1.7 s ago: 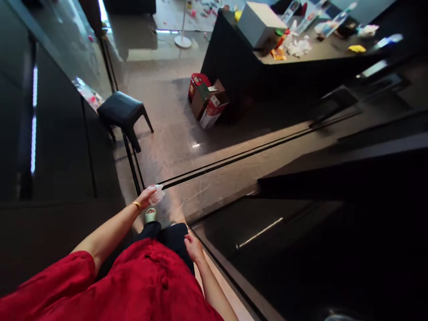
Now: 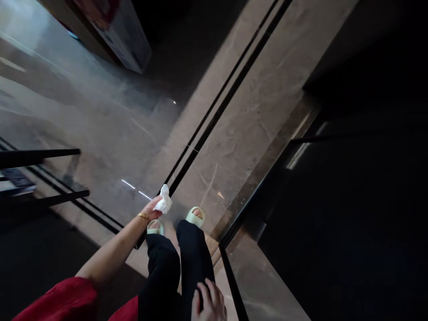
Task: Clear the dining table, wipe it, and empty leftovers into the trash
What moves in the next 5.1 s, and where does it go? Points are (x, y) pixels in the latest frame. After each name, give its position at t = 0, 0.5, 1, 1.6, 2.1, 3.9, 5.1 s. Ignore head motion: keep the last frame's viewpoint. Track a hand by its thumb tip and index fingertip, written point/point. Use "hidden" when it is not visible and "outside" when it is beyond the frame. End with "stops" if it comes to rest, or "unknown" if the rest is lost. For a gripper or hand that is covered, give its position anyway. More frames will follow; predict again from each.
right hand: (199, 289)/(199, 282) outside unknown

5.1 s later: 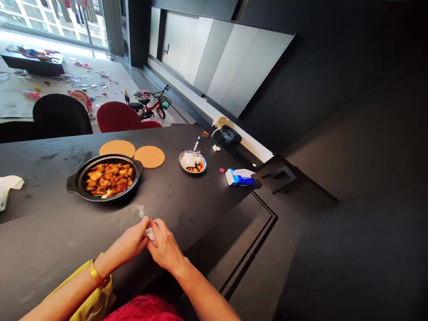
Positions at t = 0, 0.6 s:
crumpled white tissue: (150, 234) (224, 164)
left hand: (146, 236)/(150, 230) (187, 179)/(179, 176)
right hand: (150, 240)/(146, 225) (228, 167)/(228, 166)

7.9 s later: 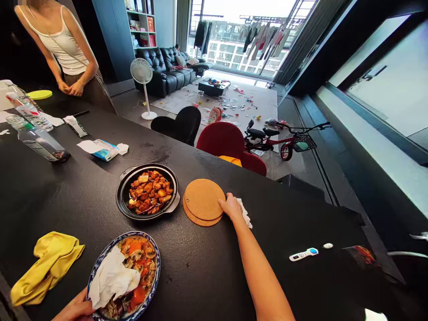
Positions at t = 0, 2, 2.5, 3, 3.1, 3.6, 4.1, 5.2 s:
crumpled white tissue: (245, 213) (257, 204) (199, 264) (216, 226) (201, 237) (203, 246) (192, 319) (175, 251)
blue-and-white plate of leftovers: (124, 276) hidden hidden (115, 276) (116, 273) (97, 280) (27, 249) (23, 211)
right hand: (220, 199)/(222, 196) (257, 206)/(253, 202) (207, 265)/(197, 261) (217, 234)/(213, 222) (200, 246)/(195, 232) (202, 253)/(200, 241) outside/(192, 307) (176, 252)/(176, 248)

